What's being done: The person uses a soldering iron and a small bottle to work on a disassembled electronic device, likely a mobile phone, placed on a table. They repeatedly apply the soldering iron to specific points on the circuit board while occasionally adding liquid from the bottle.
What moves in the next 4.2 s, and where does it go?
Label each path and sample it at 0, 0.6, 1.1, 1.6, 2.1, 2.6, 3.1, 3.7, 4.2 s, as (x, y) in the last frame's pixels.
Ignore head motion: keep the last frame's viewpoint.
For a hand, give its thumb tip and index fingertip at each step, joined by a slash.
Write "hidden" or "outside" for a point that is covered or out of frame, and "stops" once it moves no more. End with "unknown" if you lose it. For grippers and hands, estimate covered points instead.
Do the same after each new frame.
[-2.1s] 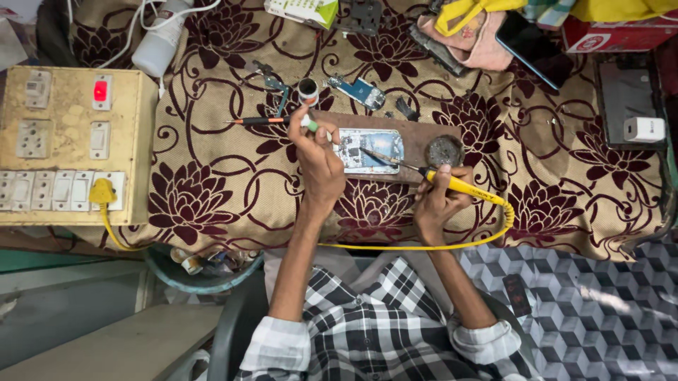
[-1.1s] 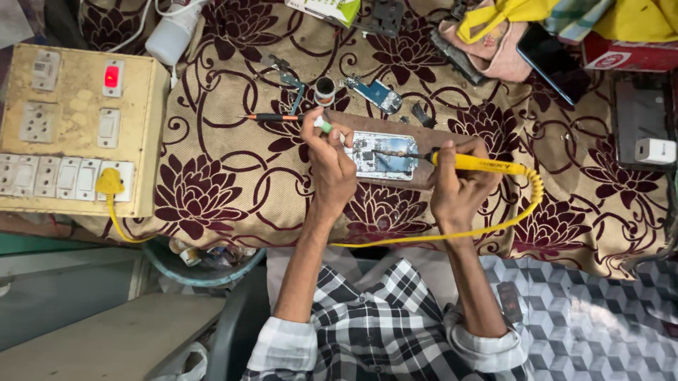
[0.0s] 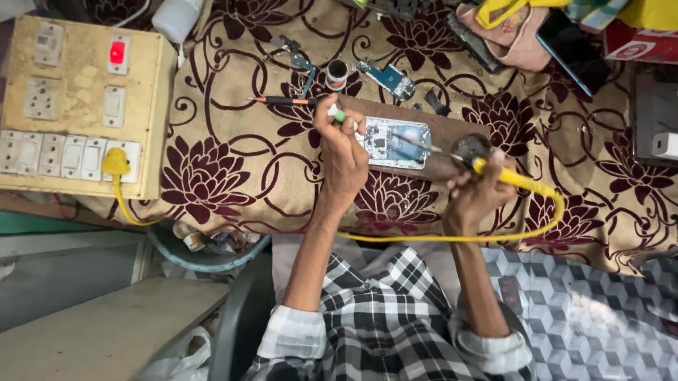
yellow soldering iron: (492, 170) (489, 198) (482, 201) stops
green screwdriver with white cap: (340, 116) (360, 124) (365, 126) (361, 125) stops
left hand: (346, 117)/(337, 97) (365, 131)/(362, 107) (371, 131)/(366, 107) (369, 128)/(361, 106) (364, 126)/(357, 102) stops
right hand: (497, 154)/(476, 162) (494, 191)/(486, 189) (482, 196)/(471, 190) (477, 192)/(467, 187) (480, 195)/(469, 194) (482, 194)/(471, 195) (486, 194)/(473, 194) (479, 190)/(466, 190) (480, 192)/(471, 195)

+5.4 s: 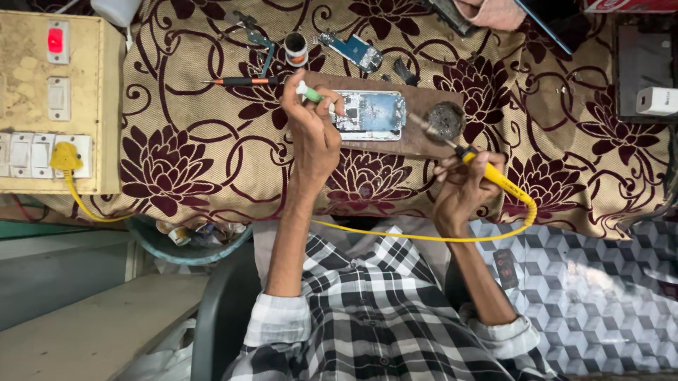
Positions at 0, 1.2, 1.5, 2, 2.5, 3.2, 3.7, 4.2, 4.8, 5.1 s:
yellow soldering iron: (480, 166) (490, 166) (487, 167) (483, 167) (486, 166) (483, 167) (485, 160) (486, 150) (491, 150) (506, 166)
green screwdriver with white cap: (311, 94) (345, 77) (343, 85) (341, 92) (340, 91) (336, 89) (338, 90) (337, 87) (342, 87) (337, 83)
left hand: (323, 99)/(307, 73) (347, 88)/(352, 55) (344, 98)/(348, 64) (346, 93)/(344, 73) (343, 97)/(339, 73) (342, 94)/(337, 68) (343, 97)/(340, 70) (339, 101)/(339, 67) (342, 101)/(344, 67) (341, 99)/(336, 60)
right hand: (487, 157)/(472, 155) (497, 158)/(490, 153) (493, 158)/(485, 156) (491, 155)/(484, 155) (493, 155)/(485, 155) (490, 155)/(484, 160) (490, 146)/(482, 156) (494, 132)/(482, 153) (497, 134)/(487, 148) (517, 151)/(502, 159)

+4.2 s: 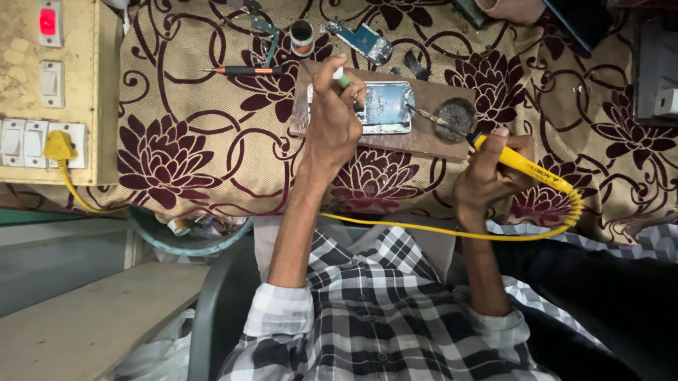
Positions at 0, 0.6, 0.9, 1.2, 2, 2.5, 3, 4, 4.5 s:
yellow soldering iron: (494, 149) (499, 149) (513, 166) (508, 162) (493, 154) (479, 162) (468, 157) stops
green screwdriver with white cap: (343, 79) (349, 79) (344, 75) (343, 69) (344, 65) (326, 73) (335, 64) (330, 63) (327, 63)
left hand: (344, 94)/(346, 59) (348, 95)/(352, 59) (347, 92)/(344, 50) (349, 92)/(344, 48) (344, 85)/(347, 41) (336, 77)/(333, 50) (345, 72)/(336, 34) (339, 67)/(330, 32) (337, 71)/(328, 34)
right hand: (503, 131)/(490, 152) (505, 133)/(494, 147) (525, 151)/(509, 159) (518, 150)/(506, 157) (499, 141)/(491, 148) (485, 152)/(475, 155) (471, 144)/(464, 145) (465, 148)/(460, 151) (471, 148)/(465, 149)

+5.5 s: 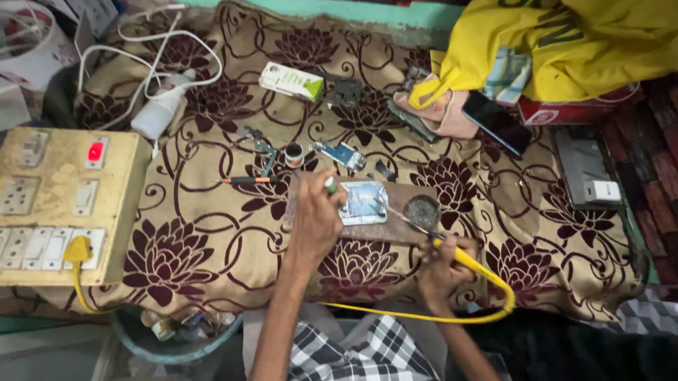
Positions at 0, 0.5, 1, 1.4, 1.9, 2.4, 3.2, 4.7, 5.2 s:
yellow soldering iron: (448, 250) (456, 249) (449, 247) (453, 248) (457, 242) (452, 244) (450, 244) (438, 244) (425, 245)
green screwdriver with white cap: (333, 187) (321, 188) (324, 188) (322, 188) (325, 184) (319, 179) (321, 178) (322, 185) (320, 187)
left hand: (335, 193)/(330, 171) (326, 193)/(320, 172) stops
right hand: (451, 240)/(447, 240) (457, 239)/(456, 240) (449, 240)/(449, 240) (455, 240)/(454, 240) (459, 234)/(459, 236) (455, 237)/(454, 237) (452, 236)/(451, 237) (439, 233)/(434, 236) (424, 240)/(424, 236)

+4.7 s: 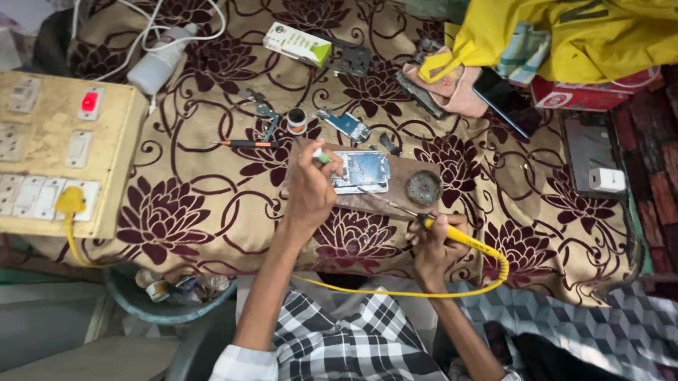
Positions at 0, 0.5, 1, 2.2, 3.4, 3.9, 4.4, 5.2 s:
yellow soldering iron: (441, 228) (428, 228) (426, 227) (425, 230) (420, 229) (424, 232) stops
left hand: (324, 161)/(326, 142) (326, 162)/(320, 144) (326, 164)/(319, 145) (318, 173)/(313, 147) (318, 168)/(314, 146) (318, 170)/(316, 146) (320, 168)/(318, 148) (318, 173)/(312, 148)
right hand: (443, 217)/(437, 219) (427, 222)/(427, 219) (425, 222)/(426, 221) (425, 223)/(426, 223) (418, 223)/(418, 222) (422, 225)/(424, 225) stops

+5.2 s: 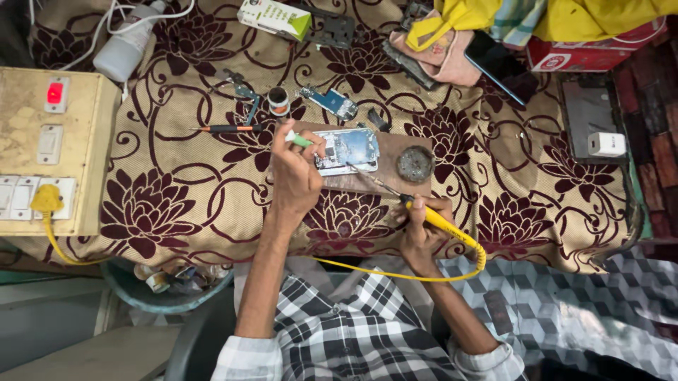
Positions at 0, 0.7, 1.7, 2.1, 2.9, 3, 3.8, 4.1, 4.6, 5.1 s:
yellow soldering iron: (421, 210) (469, 206) (488, 206) (473, 211) (428, 212) (428, 212) (428, 209) (454, 203) (446, 204) (444, 207)
green screwdriver with white cap: (303, 141) (316, 152) (334, 205) (312, 196) (276, 140) (279, 140) (271, 140) (270, 143) (292, 141) (296, 147)
opened white mobile phone: (341, 151) (343, 154) (352, 169) (350, 169) (351, 162) stops
left hand: (304, 153)/(294, 126) (328, 155)/(312, 139) (312, 184)/(325, 170) (311, 194)/(306, 178) (289, 142)/(296, 142) (289, 141)/(294, 136) (279, 138)/(285, 135) (274, 141)/(289, 141) (296, 136)/(304, 139) (300, 146)/(310, 148)
right hand: (420, 201)/(422, 202) (464, 214)/(477, 193) (491, 207)/(499, 190) (464, 213)/(471, 195) (427, 203)/(428, 203) (427, 204)/(428, 203) (426, 202)/(428, 202) (456, 196)/(446, 194) (447, 193)/(444, 194) (446, 196)/(443, 198)

